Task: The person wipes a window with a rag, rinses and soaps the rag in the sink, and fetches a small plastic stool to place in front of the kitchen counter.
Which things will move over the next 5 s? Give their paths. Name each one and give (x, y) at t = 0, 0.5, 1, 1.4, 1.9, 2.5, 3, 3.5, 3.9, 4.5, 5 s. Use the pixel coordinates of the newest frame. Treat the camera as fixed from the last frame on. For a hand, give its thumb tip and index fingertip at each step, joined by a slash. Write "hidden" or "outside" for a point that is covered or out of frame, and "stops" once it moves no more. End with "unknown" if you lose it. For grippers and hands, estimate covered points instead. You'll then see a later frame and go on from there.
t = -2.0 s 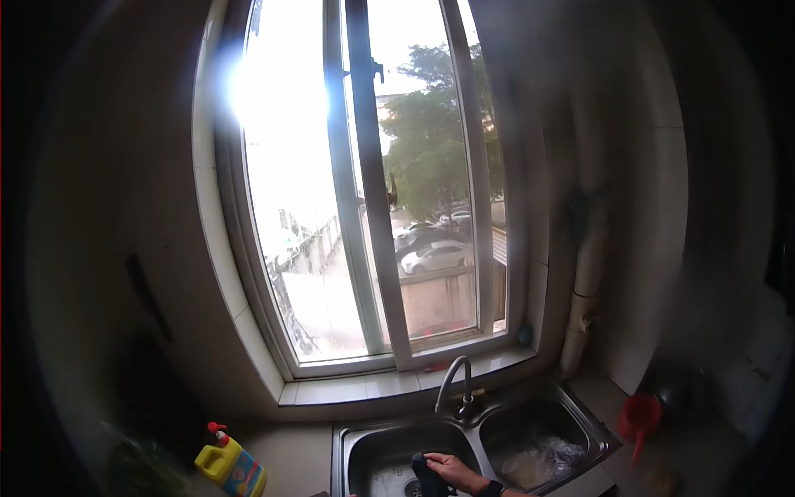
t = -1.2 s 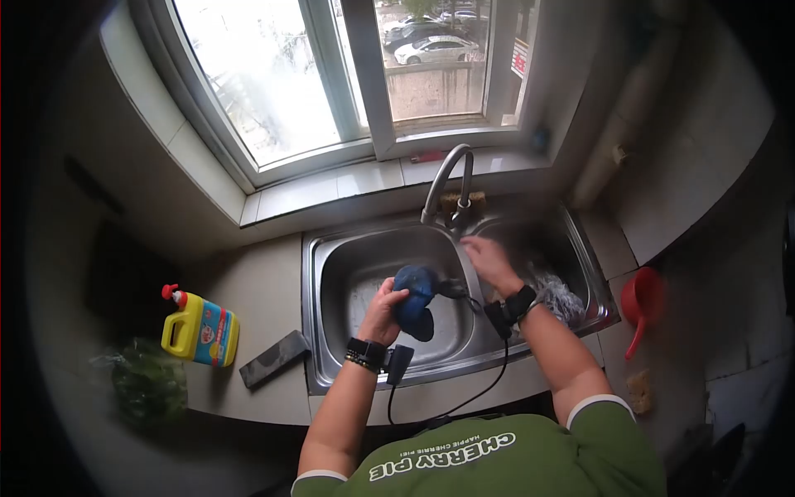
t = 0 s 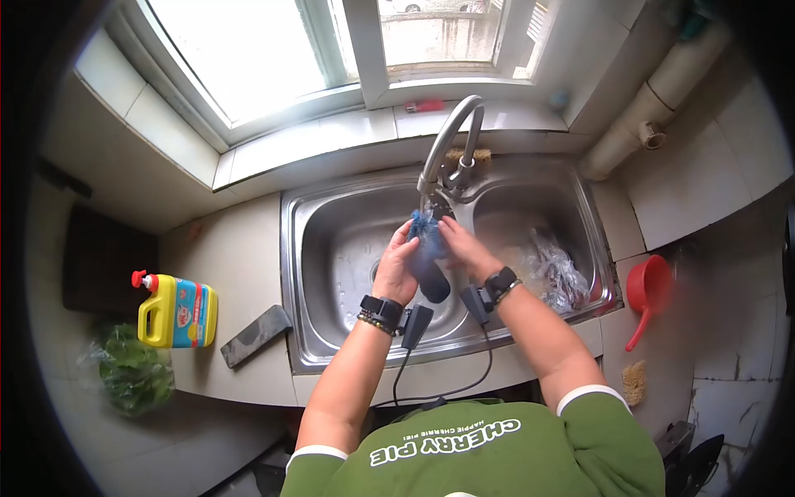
blue and grey rag: (426, 255) (409, 244) (413, 239) (419, 257) (411, 247) (409, 241) (420, 253) (415, 235) (422, 241) (414, 246) (426, 254)
left hand: (417, 237)/(419, 219) (393, 238)/(410, 231) (396, 242)/(429, 235) (392, 241)/(413, 237) (393, 247)/(420, 248) (408, 250)/(431, 242) (394, 245)/(413, 247) (414, 247)/(436, 239) (404, 251)/(423, 241) (406, 252)/(433, 243) (383, 250)/(410, 240)
right hand: (441, 222)/(442, 220) (404, 254)/(410, 239) (418, 235)/(420, 227) (423, 229)/(422, 229) (402, 265)/(401, 264) (420, 224)/(425, 225) (422, 225)/(418, 225) (422, 225)/(426, 225) (432, 214)/(439, 219) (418, 228)/(423, 233) (436, 230)/(428, 239)

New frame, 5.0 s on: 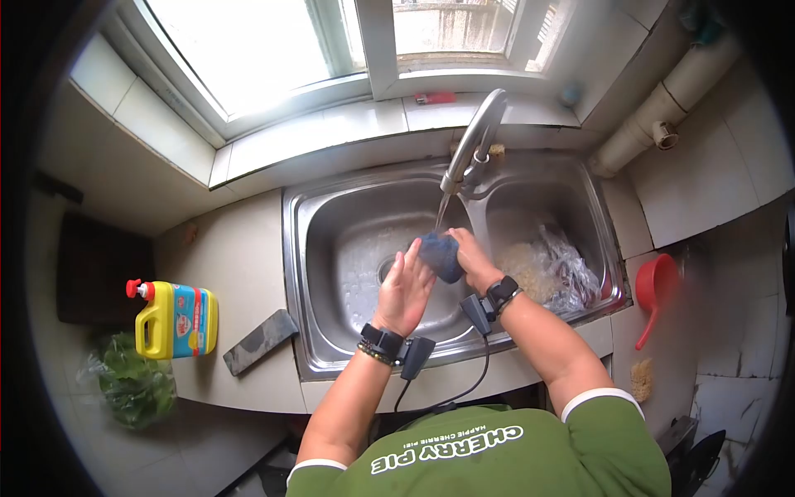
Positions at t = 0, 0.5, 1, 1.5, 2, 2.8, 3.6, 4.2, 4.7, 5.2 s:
blue and grey rag: (440, 253) (428, 243) (427, 233) (439, 268) (425, 243) (427, 257) (415, 250) (415, 250) (425, 236) (424, 253)
left hand: (398, 251)/(424, 240) (397, 249)/(418, 241) (409, 229)/(442, 225) (429, 237)/(450, 243) (413, 260)/(408, 249) (417, 257)/(413, 247) (390, 240)/(408, 232) (385, 235)/(396, 218) (416, 244)/(438, 234) (415, 248)/(435, 238)
right hand: (448, 227)/(439, 237) (440, 222)/(445, 205) (424, 245)/(429, 230) (426, 233)/(434, 237) (443, 229)/(437, 230) (440, 247)/(437, 233) (439, 247)/(438, 238) (441, 225)/(430, 224) (422, 234)/(427, 229) (422, 243)/(427, 239)

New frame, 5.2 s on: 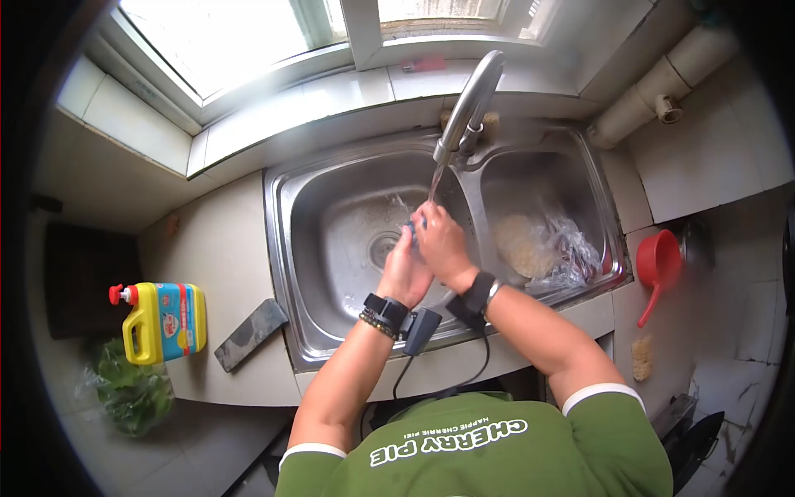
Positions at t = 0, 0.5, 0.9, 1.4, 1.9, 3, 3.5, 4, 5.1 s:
blue and grey rag: (416, 230) (409, 230) (418, 230) (423, 237) (436, 225) (432, 258) (429, 264) (426, 269) (410, 270)
left hand: (407, 225)/(428, 213) (388, 222)/(413, 211) (401, 223)/(421, 217) (401, 226)/(412, 224) (424, 213)/(423, 204) (429, 259)/(419, 234) (419, 252)/(422, 239) (430, 255)/(429, 253) (379, 264)/(393, 261)
right hand: (414, 219)/(419, 215) (420, 214)/(419, 202) (407, 230)/(413, 222) (438, 201)/(436, 207) (463, 170)/(461, 146) (447, 252)/(432, 251) (439, 274)/(432, 244) (422, 314)/(409, 288) (423, 284)/(417, 274)

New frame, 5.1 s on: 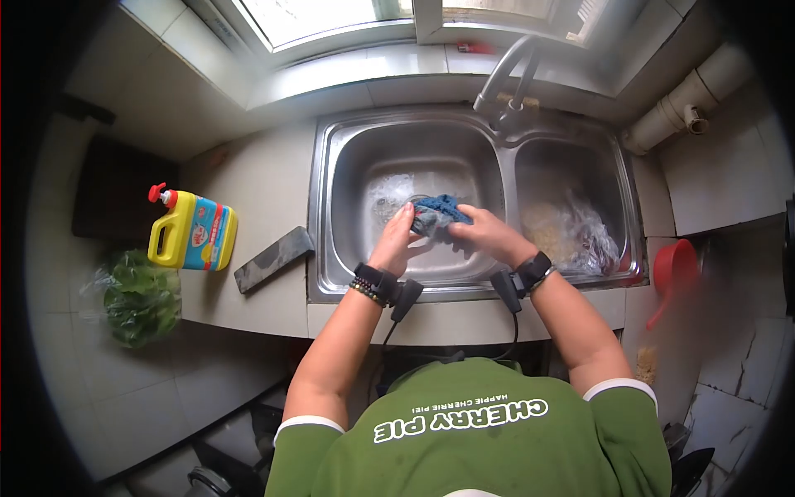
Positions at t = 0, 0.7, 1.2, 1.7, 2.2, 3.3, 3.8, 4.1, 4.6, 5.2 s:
blue and grey rag: (439, 215) (436, 221) (437, 234) (455, 244) (468, 235) (391, 194) (211, 201) (194, 200) (193, 206) (246, 189)
left hand: (412, 204)/(425, 207) (396, 208)/(409, 202) (402, 217)/(388, 198) (453, 238)/(478, 198) (440, 198)/(454, 166) (274, 229)/(277, 209) (147, 222)/(129, 202) (158, 209)/(151, 184) (161, 207)/(154, 187) (182, 223)/(175, 204)
right hand: (449, 226)/(445, 221) (478, 205)/(474, 201) (491, 211)/(477, 214) (467, 221)/(443, 211) (471, 248)/(450, 230) (423, 148)/(377, 157) (211, 154)/(190, 176) (191, 160)/(176, 179) (190, 170)/(174, 186) (258, 142)/(223, 158)

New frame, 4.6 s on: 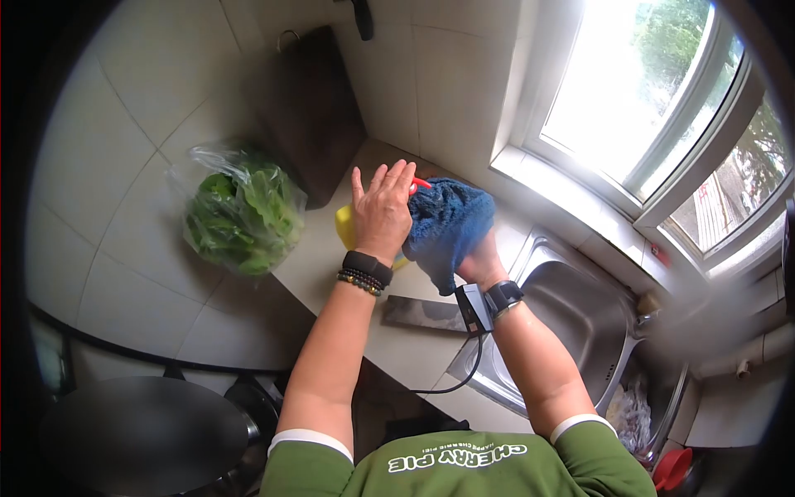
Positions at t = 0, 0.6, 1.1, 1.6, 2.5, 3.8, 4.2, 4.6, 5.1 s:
blue and grey rag: (447, 229) (544, 285) (580, 336) (600, 331) (603, 349) (611, 354) (624, 350) stops
left hand: (403, 189)/(411, 164) (451, 246)/(447, 217) (539, 296)/(574, 294) (611, 354)/(623, 350) (579, 316)/(602, 323) (606, 330)/(615, 335) (619, 320)/(634, 329) (626, 316)/(635, 324) (627, 322)/(636, 330)
right hand: (471, 196)/(440, 190) (579, 261)/(548, 245) (596, 324)/(582, 302) (590, 318)/(578, 300) (631, 343)/(623, 332) (640, 347)/(635, 337) (658, 325)/(661, 318) (652, 314)/(650, 316) (650, 306)/(651, 301)

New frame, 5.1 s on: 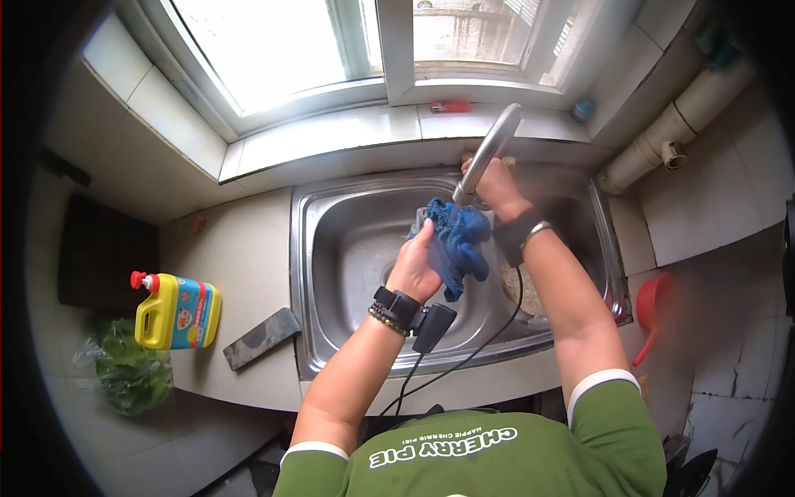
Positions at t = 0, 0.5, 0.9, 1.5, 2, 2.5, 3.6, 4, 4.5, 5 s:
blue and grey rag: (456, 242) (440, 245) (429, 228) (438, 247) (430, 270) (416, 273) (417, 277) (432, 270) (410, 278) (413, 271)
left hand: (427, 218)/(451, 215) (430, 238)/(441, 230) (426, 228)/(444, 222) (402, 227)/(432, 220) (394, 251)/(416, 248) (407, 261)/(427, 258) (404, 275)/(425, 263) (398, 282)/(427, 270) (399, 277)/(424, 265) (393, 277)/(412, 266)
right hand: (463, 171)/(464, 164) (458, 239)/(456, 224) (436, 238)/(435, 215) (468, 191)/(467, 185) (441, 242)/(429, 235) (419, 257)/(419, 256) (412, 248)/(423, 246) (449, 212)/(444, 222) (409, 257)/(414, 258) (423, 245)/(423, 237)

